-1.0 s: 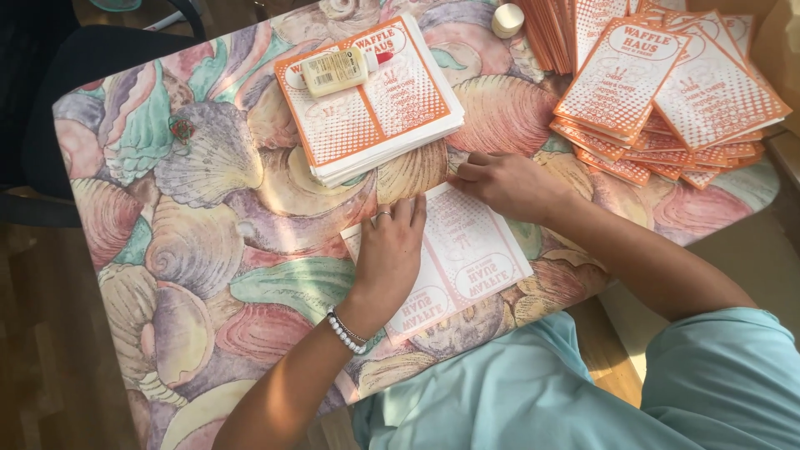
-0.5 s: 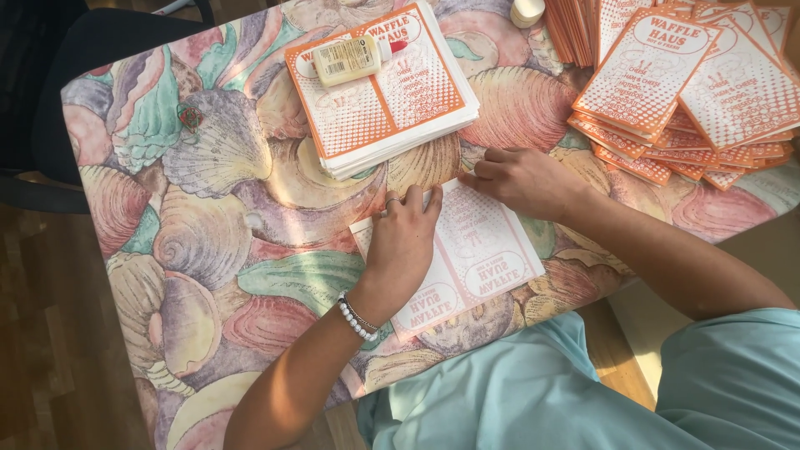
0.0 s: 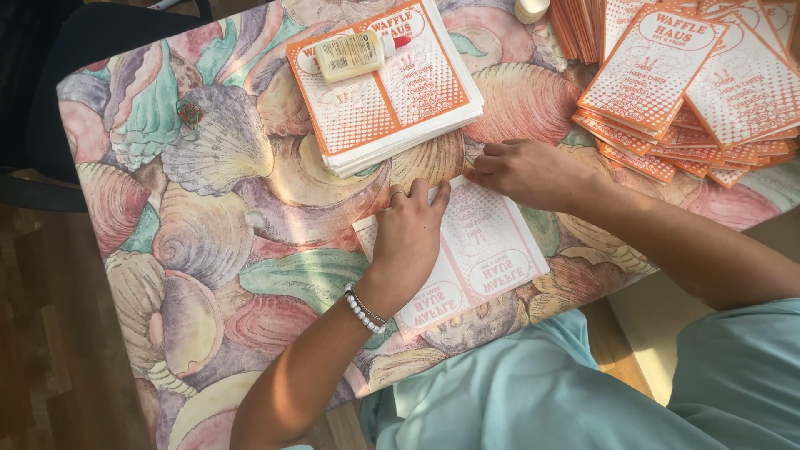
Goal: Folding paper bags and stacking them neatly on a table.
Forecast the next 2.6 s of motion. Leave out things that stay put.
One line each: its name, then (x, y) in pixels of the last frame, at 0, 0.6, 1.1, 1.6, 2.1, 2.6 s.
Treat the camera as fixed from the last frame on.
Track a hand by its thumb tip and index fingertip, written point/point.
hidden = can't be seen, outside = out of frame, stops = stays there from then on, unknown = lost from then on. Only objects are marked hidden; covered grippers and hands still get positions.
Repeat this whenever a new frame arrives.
white printed paper sheet: (451, 254) (451, 257) (445, 256) (452, 251) (463, 248) (448, 166)
left hand: (420, 226)/(441, 187) (423, 228)/(441, 189) (375, 246)/(389, 215) (391, 227)/(394, 208) (452, 217)/(443, 200) (406, 202)/(405, 192)
right hand: (482, 179)/(483, 179) (481, 183)/(469, 186) (430, 210)/(427, 213) (493, 176)/(489, 181) (534, 122)/(519, 112) (583, 84)/(549, 88)

